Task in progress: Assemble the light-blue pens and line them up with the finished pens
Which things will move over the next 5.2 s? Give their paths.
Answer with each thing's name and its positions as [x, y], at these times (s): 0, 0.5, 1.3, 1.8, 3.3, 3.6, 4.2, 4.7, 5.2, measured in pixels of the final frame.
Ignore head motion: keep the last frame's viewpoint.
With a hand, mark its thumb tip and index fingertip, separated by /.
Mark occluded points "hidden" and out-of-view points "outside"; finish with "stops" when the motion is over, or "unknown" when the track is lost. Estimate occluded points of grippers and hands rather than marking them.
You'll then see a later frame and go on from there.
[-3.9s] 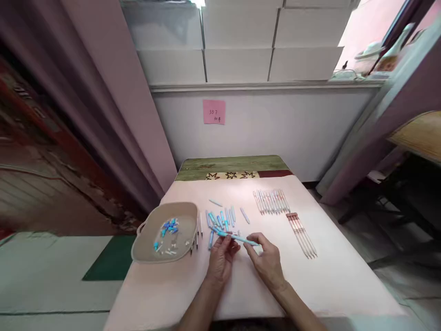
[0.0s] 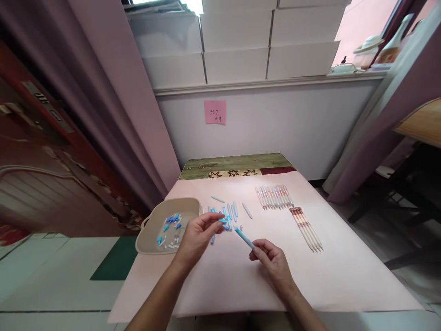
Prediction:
light-blue pen: [248, 242] [251, 245] [251, 248] [255, 240] [298, 229] stops
small blue pen cap: [223, 221] [231, 227] [233, 229] [243, 222] [287, 209] stops
blue-tipped upper pen barrel: hidden hidden hidden hidden hidden hidden hidden [243, 219] [247, 210]
left hand: [222, 224]/[223, 217] [232, 229]/[234, 222] [235, 233]/[239, 227] [239, 233]/[236, 221] [236, 252]/[234, 255] [225, 234]/[224, 236] [229, 220]/[227, 226] [238, 227]/[236, 227] [154, 227]/[155, 227]
right hand: [255, 247]/[252, 248] [260, 253]/[256, 253] [260, 257]/[257, 257] [266, 253]/[263, 248] [252, 204]/[251, 209] [255, 205]/[254, 209] [250, 206]/[249, 210] [245, 211]/[243, 215] [246, 211]/[245, 206]

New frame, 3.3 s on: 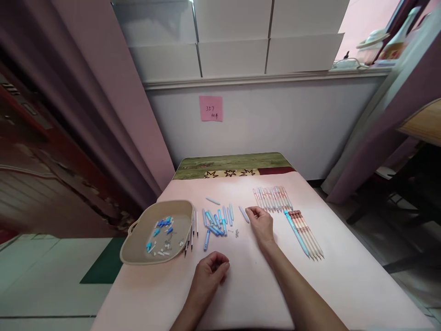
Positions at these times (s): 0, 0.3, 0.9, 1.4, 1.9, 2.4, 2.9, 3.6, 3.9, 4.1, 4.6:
blue-tipped upper pen barrel: hidden hidden hidden [239, 225] [244, 216] [243, 221] [243, 219] [243, 215] [247, 214] [244, 215] [240, 215]
left hand: [230, 264]/[228, 266] [218, 242]/[218, 245] [224, 226]/[222, 232] [233, 236]/[231, 235] [142, 234]/[143, 234] [147, 237]/[154, 235] [149, 226]/[154, 224] [160, 232]/[164, 231] [156, 223]/[160, 224] [183, 211]/[184, 210] [235, 208]/[234, 207]
right hand: [249, 209]/[248, 214] [252, 210]/[251, 213] [247, 212]/[246, 215] [241, 217]/[239, 222] [243, 217]/[242, 211] [242, 221]/[240, 222] [242, 218]/[241, 217] [243, 216]/[241, 210] [246, 213]/[247, 214] [246, 216]/[247, 216] [245, 218]/[242, 218]

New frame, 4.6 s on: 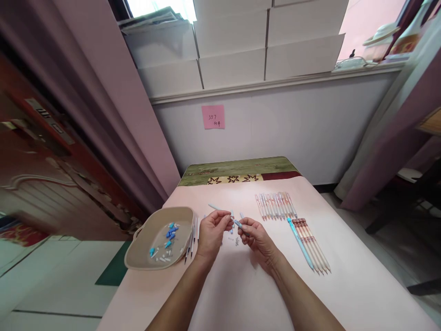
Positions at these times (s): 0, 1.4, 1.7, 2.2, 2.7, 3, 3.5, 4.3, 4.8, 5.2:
blue-tipped upper pen barrel: [238, 223] [235, 229] [244, 219] [253, 213] [247, 217] [241, 223] [236, 224] [237, 223] [226, 236] [226, 248]
thin white pen insert: [231, 241] [231, 241] [231, 241] [231, 241] [227, 223] [224, 211] [231, 213] hidden hidden hidden
left hand: [231, 216]/[231, 215] [236, 221]/[231, 224] [224, 215]/[228, 218] [219, 244]/[221, 245] [227, 239]/[232, 243] [225, 213]/[225, 210] [231, 211]/[231, 212] [233, 218]/[234, 214] [224, 233]/[227, 227] [225, 244]/[228, 240]
right hand: [242, 227]/[240, 226] [236, 233]/[234, 232] [245, 221]/[243, 219] [253, 215]/[251, 215] [248, 218]/[244, 218] [242, 224]/[238, 224] [239, 226]/[236, 228] [240, 226]/[236, 224] [253, 216]/[253, 220] [247, 225]/[249, 227]

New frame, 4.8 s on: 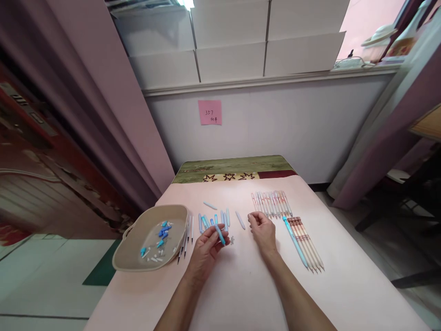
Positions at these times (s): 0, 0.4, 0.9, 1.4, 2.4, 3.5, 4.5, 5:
blue-tipped upper pen barrel: [220, 235] [221, 248] [215, 248] [214, 251] [209, 252] hidden [221, 272] [226, 277]
pale blue lower pen barrel: [240, 220] [237, 219] [240, 223] [236, 243] [205, 252] [207, 278] [228, 291] [238, 308]
left hand: [219, 232]/[222, 226] [219, 244]/[223, 239] [214, 245]/[216, 239] [214, 247]/[217, 241] [220, 251]/[222, 249] [230, 283]/[232, 276] [238, 278]/[239, 272] [246, 284]/[246, 277]
right hand: [249, 215]/[248, 219] [243, 224]/[244, 226] [249, 221]/[252, 220] [251, 229]/[252, 232] [225, 249]/[231, 253] [193, 229]/[192, 228] [244, 243]/[249, 249] [252, 263]/[252, 265]

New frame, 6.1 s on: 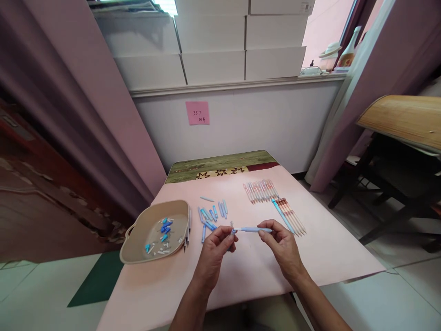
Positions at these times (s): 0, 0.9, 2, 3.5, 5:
blue-tipped upper pen barrel: [232, 232] [222, 233] [224, 234] [226, 233] [239, 217]
pale blue lower pen barrel: [256, 230] [257, 240] [245, 242] [245, 248] [244, 232]
left hand: [235, 237]/[236, 233] [228, 233]/[227, 230] [232, 235]/[230, 234] [234, 235]/[230, 234] unknown
right hand: [260, 231]/[259, 231] [254, 240]/[255, 242] [250, 247]/[253, 247] [246, 251]/[249, 256] [244, 234]/[244, 236]

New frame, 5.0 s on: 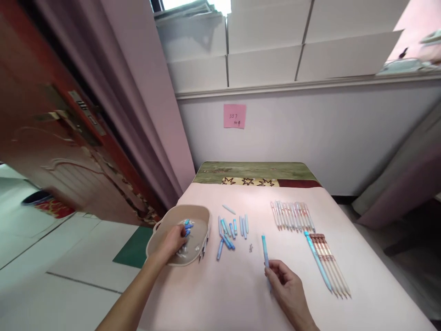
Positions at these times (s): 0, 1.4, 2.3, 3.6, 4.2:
blue-tipped upper pen barrel: [265, 246] [255, 232] [291, 244] [308, 244] [308, 244]
pale blue lower pen barrel: [267, 266] [264, 254] [301, 267] [315, 264] [315, 264]
small blue pen cap: hidden [249, 220] [286, 229] [304, 234] [304, 234]
right hand: [268, 269]/[266, 268] [267, 263]/[263, 266] [301, 270]/[299, 267] [284, 257]/[285, 262] [284, 257]/[285, 275]

